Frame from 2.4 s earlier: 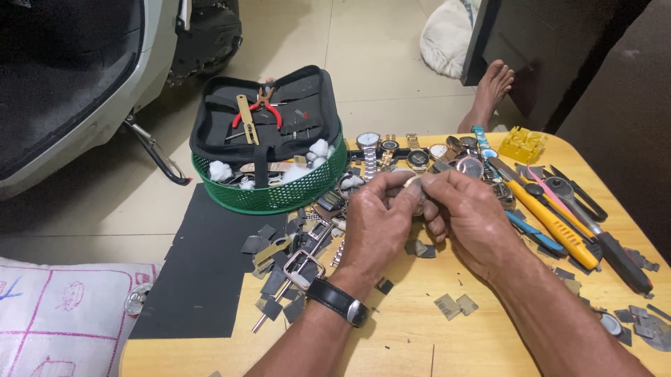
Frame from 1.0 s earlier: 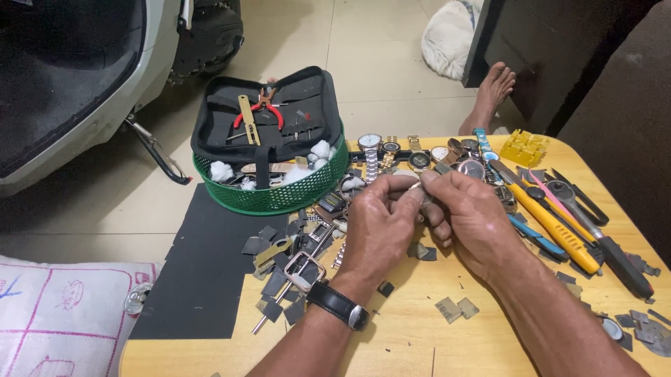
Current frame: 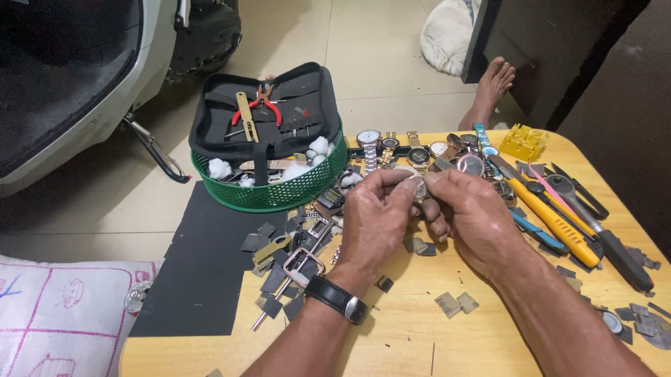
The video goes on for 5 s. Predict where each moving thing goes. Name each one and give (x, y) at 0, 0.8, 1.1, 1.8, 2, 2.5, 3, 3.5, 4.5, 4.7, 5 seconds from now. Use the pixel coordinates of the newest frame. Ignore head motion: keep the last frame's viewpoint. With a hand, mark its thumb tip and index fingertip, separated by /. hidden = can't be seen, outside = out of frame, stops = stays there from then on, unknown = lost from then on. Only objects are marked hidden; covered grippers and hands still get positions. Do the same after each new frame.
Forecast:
left hand: (409, 184)/(410, 179) (406, 183)/(409, 178) (412, 186)/(415, 179) (409, 198)/(392, 165) (414, 204)/(401, 174) (428, 195)/(421, 188) (416, 199)/(418, 190) (423, 203)/(420, 193) (418, 201)/(417, 193) (418, 204)/(419, 199) (421, 201)/(418, 200)
right hand: (429, 176)/(427, 188) (428, 171)/(428, 185) (433, 171)/(430, 189) (426, 172)/(424, 196) (418, 170)/(423, 197) (440, 164)/(431, 186) (421, 169)/(427, 191) (426, 169)/(431, 193) (427, 177)/(429, 193) (419, 175)/(429, 198) (429, 175)/(429, 191)

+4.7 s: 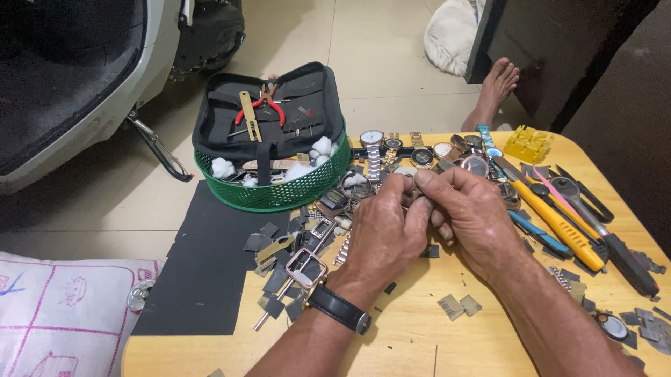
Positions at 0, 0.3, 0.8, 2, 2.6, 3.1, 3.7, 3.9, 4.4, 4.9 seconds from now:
left hand: (421, 202)/(423, 197) (425, 199)/(421, 197) (429, 202)/(427, 198) (418, 204)/(420, 195) (414, 200)/(416, 195) (417, 194)/(425, 190) (424, 196)/(431, 194) (426, 199)/(436, 193) (421, 201)/(430, 196) (423, 201)/(430, 197)
right hand: (422, 173)/(432, 196) (432, 173)/(432, 189) (432, 171)/(433, 184) (427, 176)/(428, 188) (424, 177)/(425, 186) (431, 172)/(426, 181) (431, 171)/(427, 178) (434, 169)/(431, 179) stops

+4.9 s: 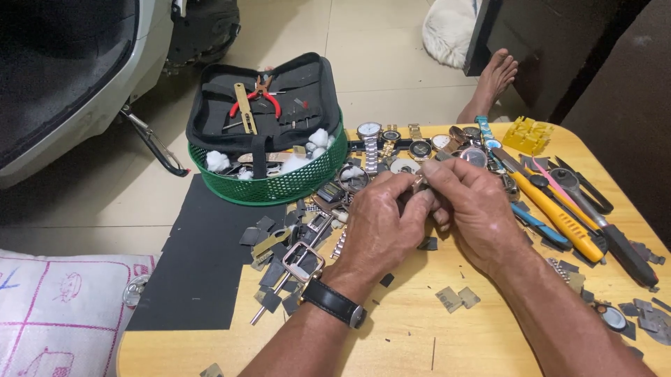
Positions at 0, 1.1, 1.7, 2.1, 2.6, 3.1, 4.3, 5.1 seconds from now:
left hand: (421, 196)/(428, 192) (418, 194)/(426, 189) (424, 194)/(427, 184) (427, 194)/(432, 180) (420, 194)/(429, 183) (416, 191)/(423, 178) (419, 196)/(429, 182) (423, 197)/(431, 183)
right hand: (432, 163)/(429, 178) (432, 170)/(429, 174) (438, 170)/(433, 170) stops

